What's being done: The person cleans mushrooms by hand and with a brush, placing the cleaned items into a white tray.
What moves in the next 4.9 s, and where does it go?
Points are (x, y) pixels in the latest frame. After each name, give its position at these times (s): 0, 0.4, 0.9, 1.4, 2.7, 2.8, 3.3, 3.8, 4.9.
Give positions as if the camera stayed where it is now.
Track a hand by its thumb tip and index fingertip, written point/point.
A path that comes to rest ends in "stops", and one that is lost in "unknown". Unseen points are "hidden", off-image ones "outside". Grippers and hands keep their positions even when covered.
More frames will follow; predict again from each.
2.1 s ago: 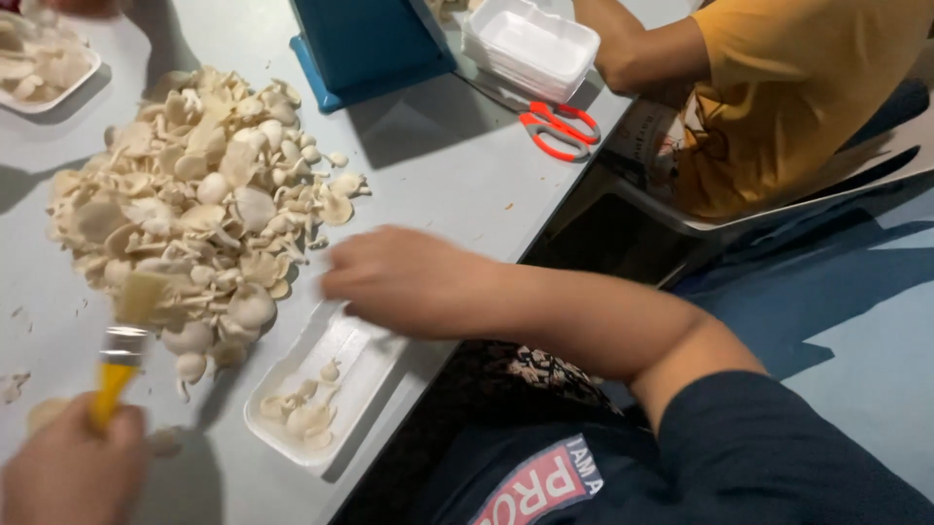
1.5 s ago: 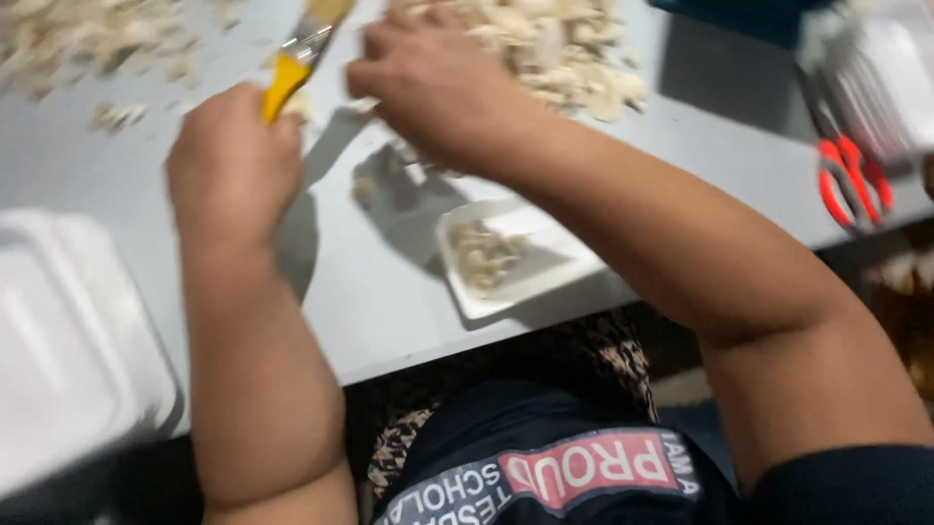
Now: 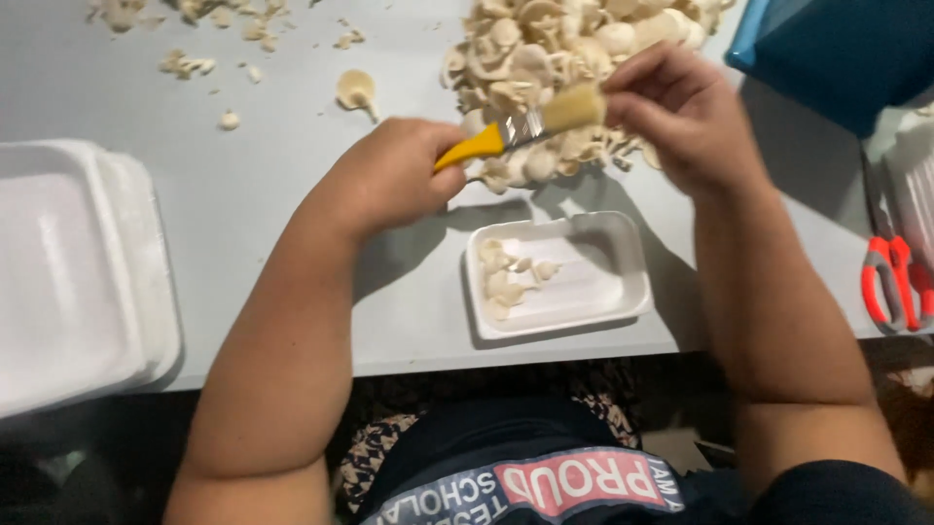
yellow-handled brush: (514, 133) (521, 151) (513, 138) (504, 153) (462, 100) (466, 101) (295, 46) (349, 2) (495, 143)
small cream mushroom: (603, 105) (597, 147) (588, 130) (611, 120) (528, 269) (529, 270) (521, 273) stops
small round white mushroom: hidden hidden hidden hidden (408, 193) (408, 193) (408, 193) (397, 195) (615, 128)
left hand: (444, 173)/(456, 186) (456, 188)/(444, 199) (454, 179)/(449, 189) (464, 192)/(452, 195) (402, 147)/(389, 157) (400, 149)/(387, 159) (284, 83)/(280, 95) (315, 84)/(313, 94) (450, 176)/(433, 178)
right hand: (607, 104)/(615, 86) (605, 131)/(614, 118) (607, 132)/(607, 128) (632, 121)/(636, 100) (540, 268)/(546, 262) (543, 263)/(548, 261) (522, 239)/(532, 234) (412, 186)/(403, 176) (617, 137)/(631, 133)

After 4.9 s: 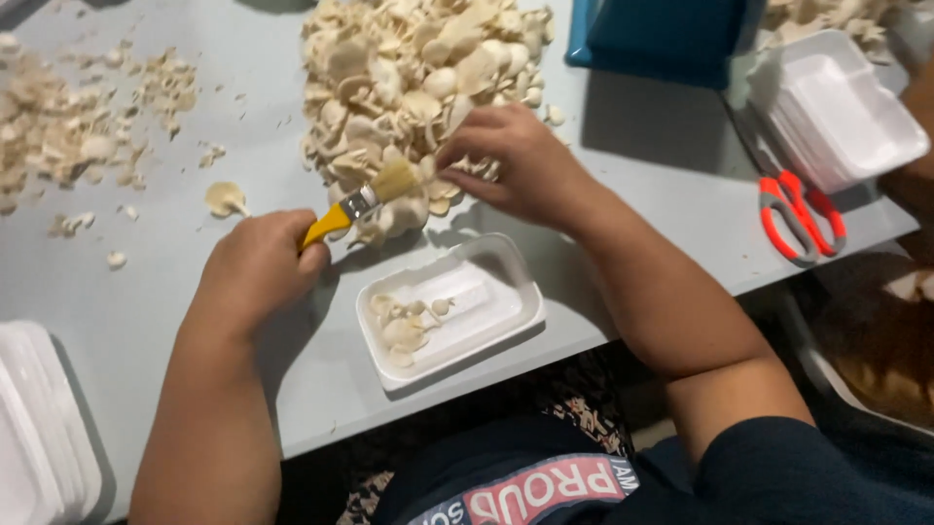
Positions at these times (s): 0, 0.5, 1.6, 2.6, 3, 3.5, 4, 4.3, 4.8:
yellow-handled brush: (355, 206) (365, 215) (317, 189) (257, 159) (361, 201) (368, 206) (354, 203) (363, 208) (290, 175)
small round white mushroom: (429, 169) (424, 174) (409, 316) stops
small flat cream mushroom: hidden hidden hidden hidden (429, 159) (429, 163) (428, 166) (426, 174) (425, 238)
left hand: (318, 248)/(308, 253) (321, 259)/(317, 267) (276, 244)/(263, 255) (237, 228)/(228, 243) (314, 248)/(302, 257) (320, 247)/(307, 259) (310, 250)/(303, 257) (311, 253)/(303, 263) (248, 238)/(234, 253)
right hand: (436, 176)/(446, 169) (435, 177)/(438, 170) (477, 193)/(456, 199) (354, 218)/(356, 218) (440, 168)/(454, 161) (439, 176)/(452, 168) (440, 177)/(446, 174) (431, 188)/(438, 181) (437, 245)/(446, 242)

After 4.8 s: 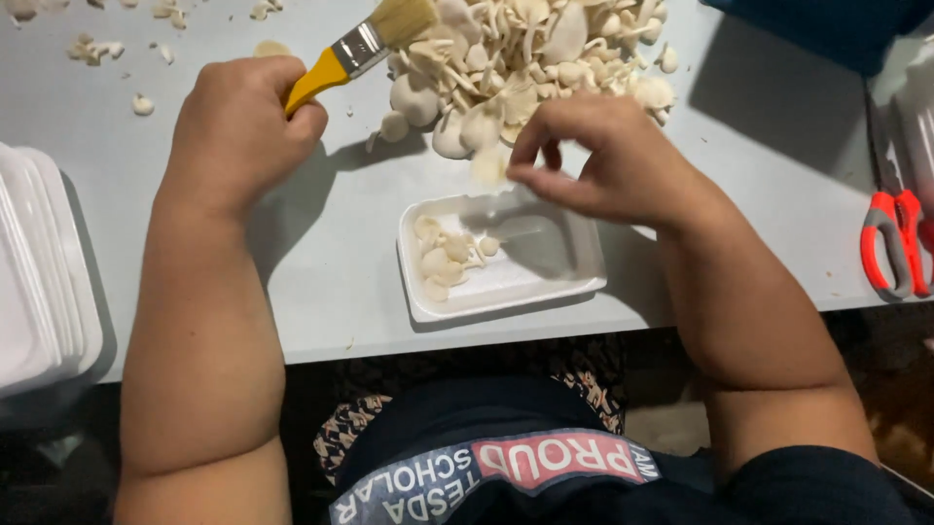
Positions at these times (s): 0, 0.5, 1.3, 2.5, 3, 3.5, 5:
yellow-handled brush: (356, 51) (189, 22) outside (376, 70) (453, 125) (431, 112) (436, 96)
small flat cream mushroom: (489, 166) (469, 226) stops
thin-stemmed white mushroom: (393, 128) (393, 128) hidden (523, 89) (540, 99) (546, 79) (454, 286)
left hand: (295, 115)/(277, 129) (182, 68)/(162, 85) (222, 72)/(189, 99) (332, 120)/(325, 136) (393, 153)/(389, 161) (367, 147)/(355, 151) (365, 141)/(348, 147)
right hand: (512, 175)/(524, 173) (488, 233)/(481, 228) (352, 149)/(368, 156) (537, 87)/(539, 80) (547, 88)/(548, 70) (579, 80)/(587, 61) (483, 287)/(470, 281)

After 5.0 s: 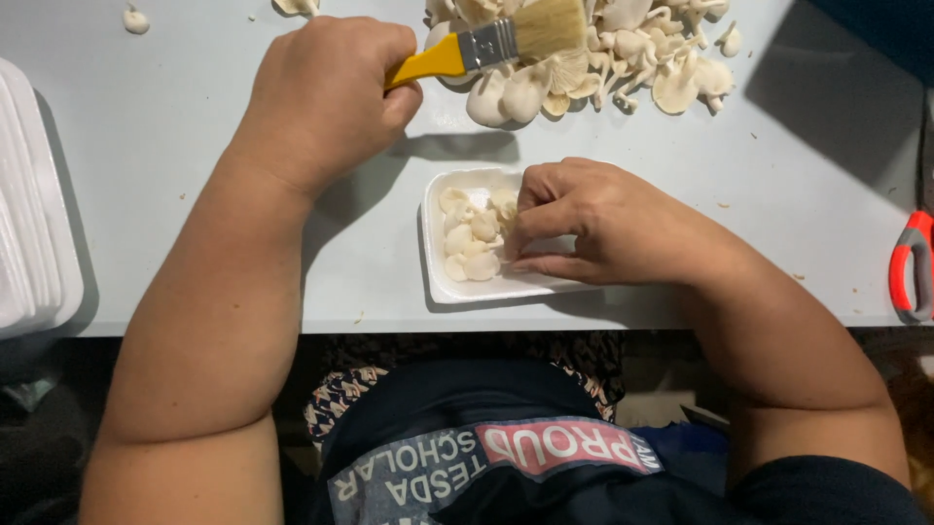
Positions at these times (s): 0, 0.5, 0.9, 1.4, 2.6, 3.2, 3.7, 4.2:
yellow-handled brush: (485, 47) (475, 29) (469, 40) (464, 43) (441, 94) (438, 84) (427, 77) (432, 79)
round-capped white mushroom: hidden hidden hidden hidden (594, 93) (629, 62) (615, 63) outside
left hand: (398, 90)/(379, 95) (384, 82)/(364, 89) (381, 87)/(361, 93) (379, 89)/(362, 97) (394, 132)/(357, 127) (392, 130)/(373, 135) (390, 110)/(374, 129) (383, 115)/(360, 125)
right hand: (517, 269)/(504, 261) (573, 159)/(566, 144) (605, 88)/(603, 75) (600, 100)/(607, 94) (603, 104)/(600, 100) (628, 69)/(638, 40) (637, 61)/(628, 50) (687, 35)/(706, 9)

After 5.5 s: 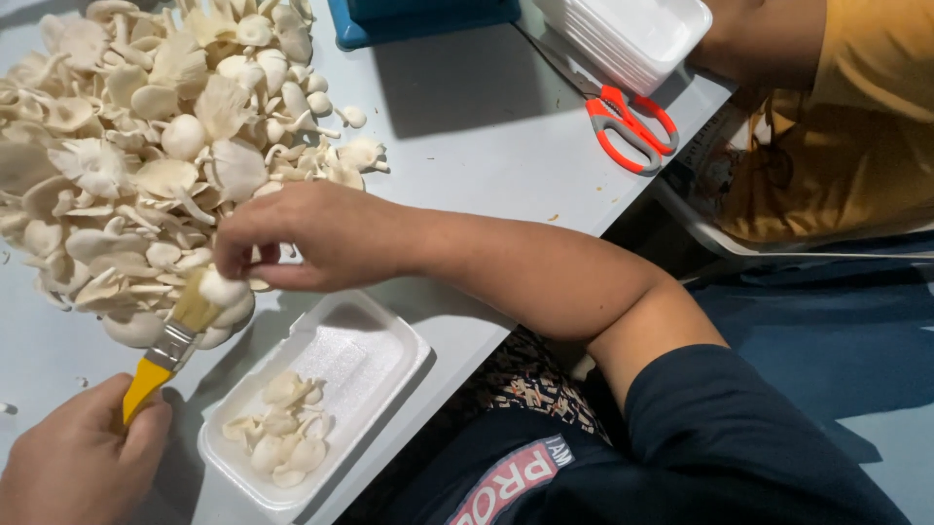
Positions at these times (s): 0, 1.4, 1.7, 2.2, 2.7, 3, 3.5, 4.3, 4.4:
yellow-handled brush: (172, 346) (177, 349) (181, 333) (18, 357) outside outside outside (59, 322) (126, 324)
round-capped white mushroom: (223, 286) (228, 237) (266, 268) (291, 426) stops
left hand: (152, 407)/(134, 439) (149, 435)/(139, 458) (144, 417)/(144, 436) (16, 427)/(7, 446) outside outside outside (26, 426)/(27, 448) (84, 413)/(85, 432)
right hand: (250, 278)/(233, 280) (242, 251)/(235, 243) (259, 265)/(244, 269) (277, 437)/(265, 435) (279, 439)/(259, 432) (175, 369)/(167, 368) (92, 256)/(96, 274) (217, 270)/(203, 259) (232, 259)/(219, 248)

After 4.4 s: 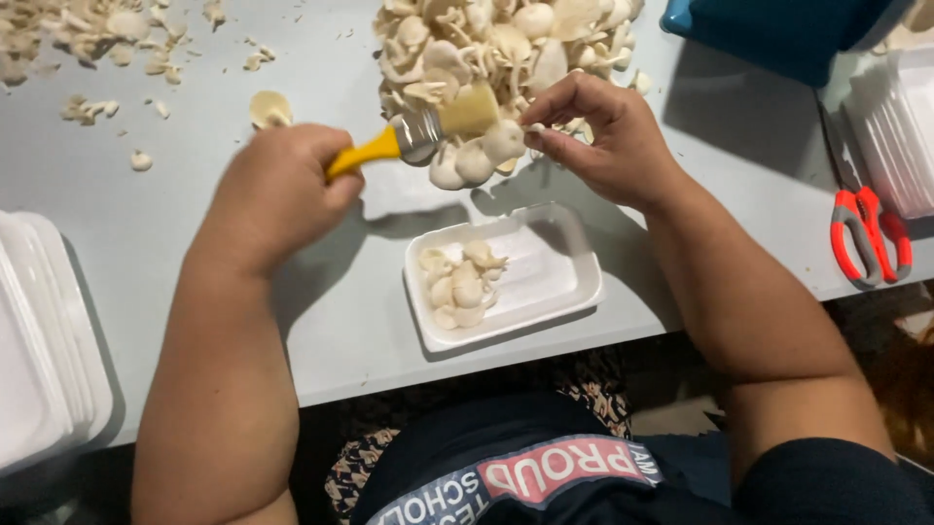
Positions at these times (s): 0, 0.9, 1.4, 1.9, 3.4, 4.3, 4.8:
yellow-handled brush: (413, 136) (331, 66) (211, 48) (310, 41) (410, 132) (419, 145) (426, 143)
white oyster mushroom: (504, 140) (549, 161) (549, 161) (549, 161) hidden hidden hidden
yellowish fan-shaped mushroom: (270, 109) (265, 108) (263, 107) (545, 89) hidden hidden hidden
left hand: (345, 180)/(337, 194) (276, 142)/(265, 160) (206, 105)/(189, 129) (268, 133)/(251, 153) (352, 181)/(344, 200) (362, 190)/(361, 204) (363, 186)/(353, 195)
right hand: (525, 135)/(528, 120) (557, 127)/(536, 118) (307, 139)/(294, 137) (570, 104)/(549, 101) (509, 169)/(502, 153) (529, 122)/(514, 113) (525, 136)/(500, 120)

